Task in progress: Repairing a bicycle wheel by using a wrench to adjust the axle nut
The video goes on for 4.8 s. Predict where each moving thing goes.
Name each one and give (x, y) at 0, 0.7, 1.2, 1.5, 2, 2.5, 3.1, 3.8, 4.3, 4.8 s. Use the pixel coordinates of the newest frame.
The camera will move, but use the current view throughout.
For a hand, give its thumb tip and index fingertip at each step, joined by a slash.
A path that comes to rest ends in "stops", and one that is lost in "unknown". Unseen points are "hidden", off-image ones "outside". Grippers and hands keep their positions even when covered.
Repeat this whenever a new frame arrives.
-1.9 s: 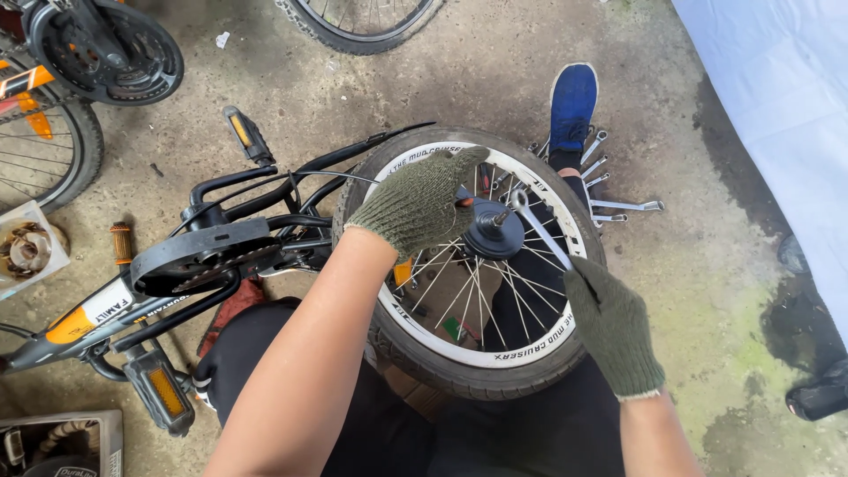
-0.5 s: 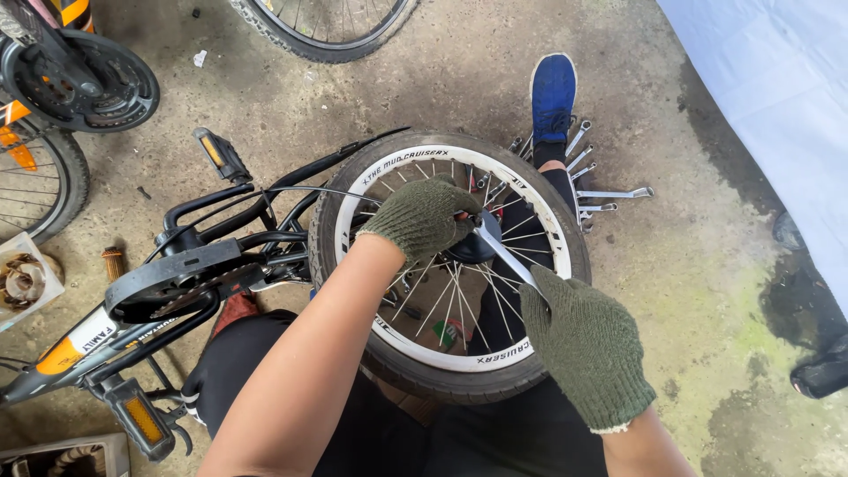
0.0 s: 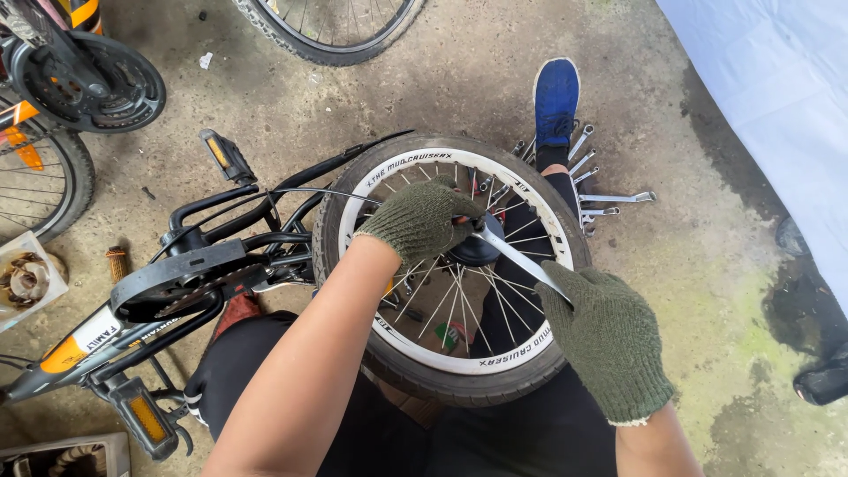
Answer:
silver combination wrench: (527, 265) (523, 264) (535, 233) (532, 195) (491, 182) (485, 188) (490, 175) (508, 172) (515, 176) (517, 175)
orange-handled pliers: (462, 220) (463, 219) (463, 224) (469, 223) (472, 227) (469, 216) (472, 220) (443, 149) (468, 154) (489, 163)
left hand: (462, 229)/(479, 222) (468, 225)/(481, 219) (471, 230)/(473, 225) (475, 227)/(468, 225) (478, 230)/(475, 219) (478, 219)/(479, 212) (483, 221)/(479, 216) (480, 140)/(465, 84) (483, 187)/(482, 94) (493, 201)/(514, 107)
right hand: (548, 290)/(550, 266) (541, 291)/(546, 273) (555, 236)/(571, 209) (559, 205)/(557, 186) (487, 183)/(494, 184) (478, 205)/(491, 175) (468, 180)/(479, 188) (492, 172)/(496, 184) (497, 180)/(498, 193) (487, 169)/(497, 175)

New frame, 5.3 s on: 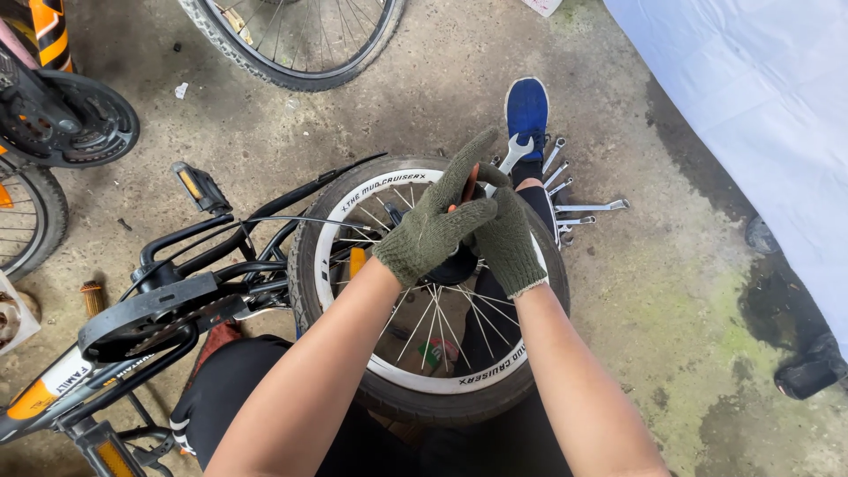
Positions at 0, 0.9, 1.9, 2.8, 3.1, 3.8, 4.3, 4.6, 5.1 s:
silver combination wrench: (494, 184) (492, 188) (491, 194) (488, 196) (480, 203) (470, 214) stops
orange-handled pliers: (469, 186) (493, 272) hidden hidden hidden hidden hidden hidden hidden
left hand: (489, 213)/(493, 137) (532, 283)/(545, 223) (518, 311)/(521, 294) (543, 309)/(530, 293) (546, 307)/(529, 292) (552, 305)/(534, 304) (552, 326)/(525, 298) (552, 290)/(547, 271) (547, 272)/(556, 214)
right hand: (457, 201)/(469, 172) (472, 204)/(481, 190) (475, 212)/(476, 207) (472, 213)/(475, 207) (468, 220)/(473, 203) (460, 227)/(470, 191) (516, 246)/(511, 228) (518, 330)/(529, 261) (512, 317)/(521, 287)

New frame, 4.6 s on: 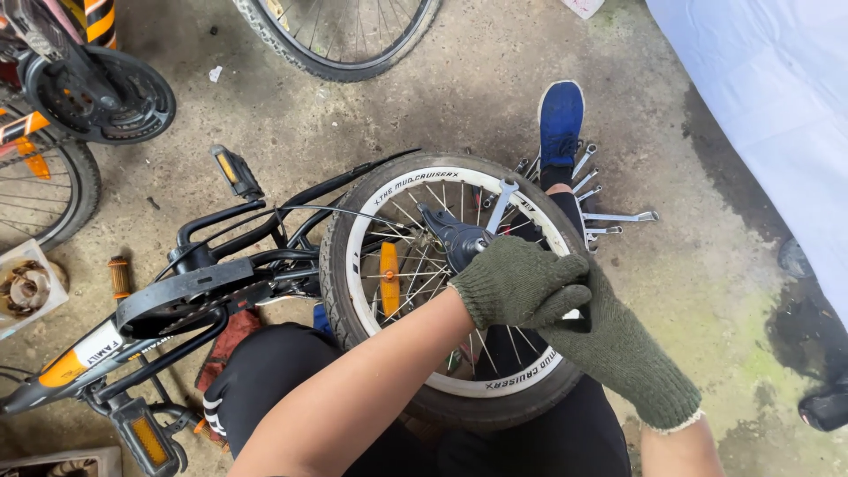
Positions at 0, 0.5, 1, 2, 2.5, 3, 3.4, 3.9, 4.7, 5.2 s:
silver combination wrench: (496, 216) (496, 216) (500, 206) (479, 236) (465, 223) (431, 217) (425, 236) (428, 237) (451, 278) (449, 277)
orange-handled pliers: hidden hidden hidden (509, 270) (508, 267) (512, 265) (505, 261) (505, 260) (505, 260) (515, 248)
left hand: (583, 294)/(576, 275) (577, 276)/(590, 218) (570, 231)/(571, 176) (499, 214)/(493, 212) (490, 200)/(471, 196) (423, 209)/(419, 192) (434, 246)/(410, 237) (441, 256)/(414, 247) (471, 307)/(464, 293) (470, 306)/(455, 293)
right hand: (543, 333)/(557, 264) (537, 319)/(546, 289) (522, 275)/(529, 254) (533, 292)/(529, 259) (519, 278)/(525, 265) (535, 276)/(526, 245) (525, 274)/(521, 245) (509, 276)/(521, 263) (524, 273)/(523, 251) (508, 251)/(503, 216)

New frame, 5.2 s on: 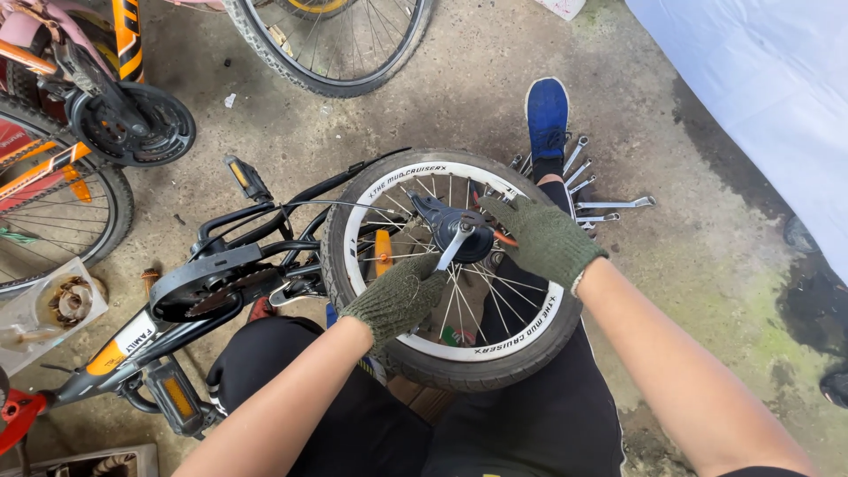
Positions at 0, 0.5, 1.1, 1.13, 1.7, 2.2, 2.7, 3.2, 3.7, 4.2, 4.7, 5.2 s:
silver combination wrench: (441, 265) (443, 273) (443, 274) (443, 274) (468, 282) (493, 279) (484, 285) (470, 272) (465, 286) (464, 284) hidden hidden
orange-handled pliers: (502, 236) (506, 234) (498, 231) (499, 231) (489, 232) (490, 232) (481, 221) (481, 226) (477, 239) (490, 249) (485, 248) (481, 243)
left hand: (455, 284)/(445, 276) (443, 285)/(450, 287) (444, 285)/(453, 289) (444, 285)/(455, 287) (492, 296)/(487, 289) (534, 306)/(519, 317) (459, 238)/(463, 224) (469, 230)/(499, 243) (465, 227)/(507, 236) (468, 223)/(490, 244) (459, 223)/(486, 247) (457, 226)/(488, 239)
right hand: (497, 239)/(489, 206) (522, 238)/(497, 218) (491, 245)/(500, 226) (491, 244)/(500, 227) (471, 238)/(491, 238) (478, 234)/(500, 238) (476, 237)/(497, 237) (477, 244)/(494, 244) (479, 224)/(486, 212) (499, 318)/(502, 296) (454, 332)/(475, 323) (450, 315)/(463, 305)

